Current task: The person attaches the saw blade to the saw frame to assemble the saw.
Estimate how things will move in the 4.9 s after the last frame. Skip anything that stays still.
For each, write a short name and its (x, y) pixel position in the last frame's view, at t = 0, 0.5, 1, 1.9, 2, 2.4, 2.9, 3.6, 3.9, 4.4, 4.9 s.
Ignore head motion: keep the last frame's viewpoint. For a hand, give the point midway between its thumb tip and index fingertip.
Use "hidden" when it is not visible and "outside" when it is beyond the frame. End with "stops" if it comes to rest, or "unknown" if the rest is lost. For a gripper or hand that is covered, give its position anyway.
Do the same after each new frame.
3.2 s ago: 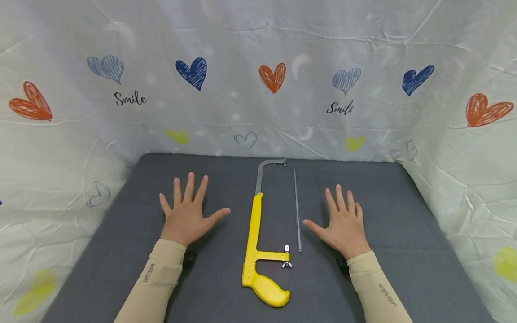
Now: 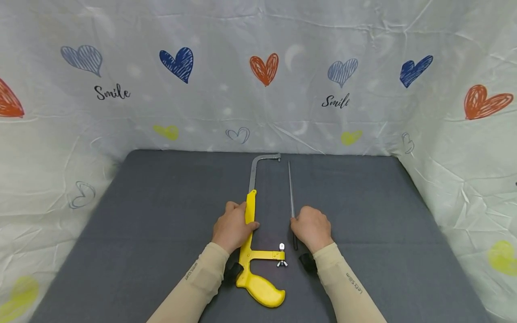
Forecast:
right hand: (280, 221) (280, 222) (283, 222) (283, 222) (283, 222) (282, 222) (281, 221) (281, 221) (279, 217) (276, 212) (272, 210)

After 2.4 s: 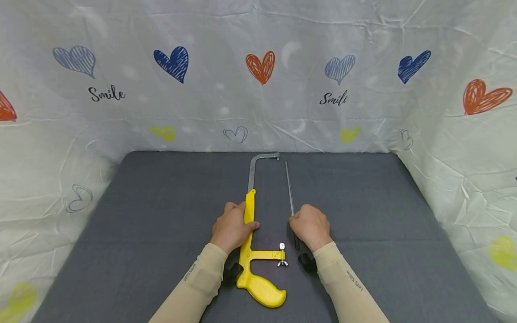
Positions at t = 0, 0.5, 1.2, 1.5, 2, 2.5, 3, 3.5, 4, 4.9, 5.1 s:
thin metal saw blade: (291, 204) (291, 204) (291, 204) (290, 204) (290, 203) (285, 200) (284, 200) (283, 200) stops
right hand: (281, 221) (281, 220) (280, 220) (278, 217) (275, 212) (271, 210) (270, 211) (270, 212) (268, 212) stops

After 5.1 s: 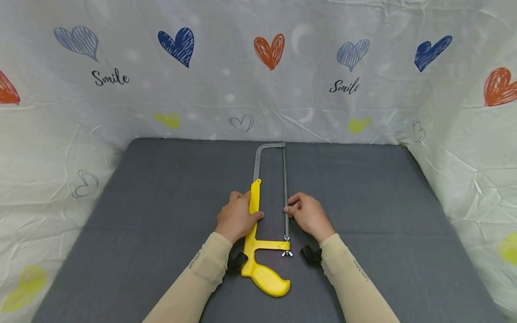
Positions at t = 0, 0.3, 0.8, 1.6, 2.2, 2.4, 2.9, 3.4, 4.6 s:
left hand: (241, 201) (241, 201) (242, 202) (240, 215) stops
right hand: (271, 205) (271, 205) (271, 204) (275, 242) (274, 252) stops

